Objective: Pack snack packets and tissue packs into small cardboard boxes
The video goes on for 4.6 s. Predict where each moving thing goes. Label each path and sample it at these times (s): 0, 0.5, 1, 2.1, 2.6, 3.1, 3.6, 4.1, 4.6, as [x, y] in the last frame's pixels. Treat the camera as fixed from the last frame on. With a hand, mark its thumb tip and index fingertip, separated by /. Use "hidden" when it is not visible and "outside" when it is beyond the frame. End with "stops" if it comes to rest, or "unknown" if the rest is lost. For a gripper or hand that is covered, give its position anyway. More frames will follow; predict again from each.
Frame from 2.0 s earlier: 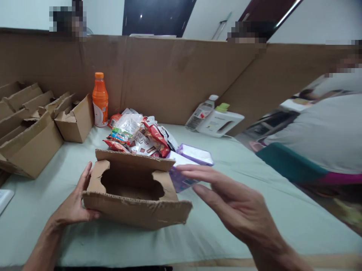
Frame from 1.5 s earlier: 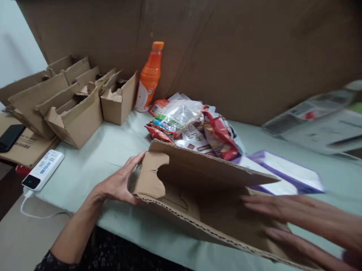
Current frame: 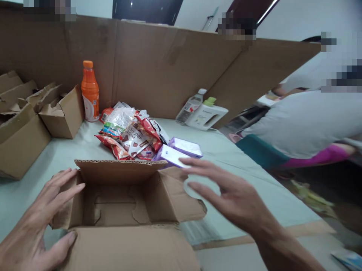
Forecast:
small cardboard box: [124, 203] [125, 208] [117, 218] [133, 205] [130, 214] [126, 211] [130, 211] [130, 208] [129, 197]
purple tissue pack: [173, 158] [171, 159] [159, 197] [109, 194] [104, 193] [99, 195] [104, 200] [111, 199] [111, 199]
purple tissue pack: [186, 148] [186, 148] [186, 148] [180, 153] [185, 194] [143, 191] [143, 195] stops
left hand: [70, 223]/[82, 188] [82, 220]/[88, 181] [88, 222]/[86, 172] [99, 218]/[103, 212] [105, 208]/[100, 205] [102, 207]/[96, 205] [89, 214]/[99, 203] [75, 268]/[93, 211] [81, 210]/[83, 188]
right hand: [187, 177]/[177, 170] [180, 173]/[175, 160] [171, 210]/[157, 174] [183, 155]/[182, 147] [188, 201]/[182, 171] [151, 200]/[146, 187] [152, 201]/[145, 182] [168, 211]/[157, 195] [213, 245]/[172, 194]

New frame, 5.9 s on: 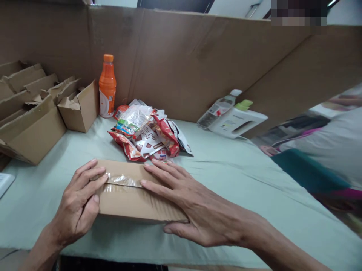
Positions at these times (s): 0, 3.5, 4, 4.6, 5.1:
small cardboard box: [136, 191] [264, 140] stops
small cardboard box: [79, 106] [81, 107] [70, 122] [91, 188] [131, 198]
left hand: [94, 193]/[111, 180] [91, 121]/[61, 106] [73, 141]/[33, 124] [58, 212]/[27, 167] [90, 202]/[79, 158]

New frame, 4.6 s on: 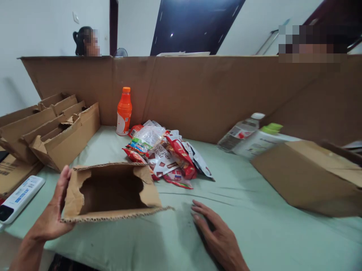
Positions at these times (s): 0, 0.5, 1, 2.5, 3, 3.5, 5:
small cardboard box: [110, 193] [143, 206] [150, 205] [161, 209] [157, 212] [155, 217] [156, 221]
clear and red rice cracker bag: [145, 139] [145, 139] [145, 139] [144, 135] [200, 85] hidden [144, 202]
left hand: [81, 212]/[64, 170] [106, 209]/[101, 168] [105, 207]/[103, 166] [113, 210]/[122, 204] [113, 204]/[122, 171] [115, 204]/[111, 159] [114, 200]/[115, 169]
right hand: [194, 216]/[188, 210] [170, 210]/[155, 207] [214, 230]/[195, 228] [150, 139]/[144, 140] [201, 106]/[197, 107] unknown

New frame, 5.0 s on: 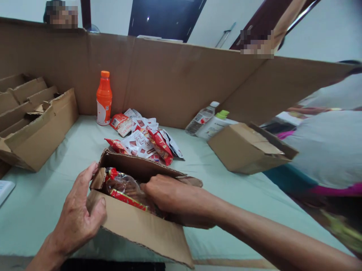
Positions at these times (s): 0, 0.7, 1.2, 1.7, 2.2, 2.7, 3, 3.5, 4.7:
small cardboard box: [141, 207] [147, 200] [145, 200] [145, 198] [143, 187] [146, 185] [144, 185] [153, 189] hidden
clear and red rice cracker bag: [129, 190] [141, 188] [141, 188] [141, 188] [141, 188] hidden hidden hidden hidden
left hand: [100, 194]/[98, 163] [98, 197]/[114, 168] [99, 194]/[120, 174] [104, 194]/[119, 169] [108, 180]/[106, 154] [109, 177]/[122, 169] [109, 177]/[121, 172] [113, 184]/[125, 173] [126, 188]/[130, 183]
right hand: [159, 197]/[155, 199] [149, 164]/[136, 160] unknown

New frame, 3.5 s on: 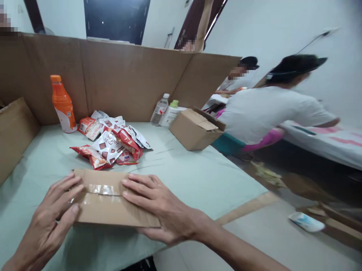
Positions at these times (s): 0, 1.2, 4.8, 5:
small cardboard box: [110, 198] hidden [223, 170] [223, 170]
small cardboard box: [16, 137] [16, 137] [81, 222] [78, 228]
left hand: [72, 204]/[84, 188] [100, 198]/[104, 191] [48, 236]/[56, 219] [57, 239]/[61, 216]

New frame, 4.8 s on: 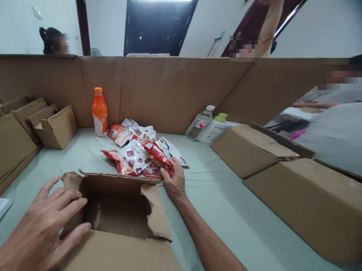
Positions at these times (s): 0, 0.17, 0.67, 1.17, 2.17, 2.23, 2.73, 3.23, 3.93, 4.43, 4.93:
small cardboard box: [118, 218] [117, 219] [117, 219] [119, 221] [126, 224] [127, 223] [130, 222] [130, 220] [117, 215] [116, 218] [122, 227]
red snack bag: [159, 157] [158, 156] [159, 156] [193, 154] [115, 199] [116, 198] [113, 204] [110, 206] [122, 215] [121, 216] [121, 218]
white and brown snack packet: [175, 153] [175, 153] [175, 153] [175, 153] [175, 153] [175, 153] [175, 153] [175, 153] [175, 153] [172, 145] [220, 152]
left hand: [84, 221]/[91, 208] [90, 226]/[94, 207] [96, 231]/[96, 205] [96, 228]/[88, 184] [94, 219]/[80, 180] [92, 217]/[83, 182] [93, 212]/[94, 201] [93, 216]/[103, 208] [95, 263]/[116, 210] [104, 262]/[120, 219] [99, 267]/[127, 223]
right hand: [162, 168]/[165, 160] [162, 167]/[165, 159] [165, 161]/[162, 160] [177, 175]/[168, 172] [138, 205]/[142, 214] [137, 204]/[141, 213] [141, 198]/[139, 206] [129, 198]/[125, 198] [169, 160]/[162, 161] [167, 148]/[171, 147] [219, 189]/[194, 170]

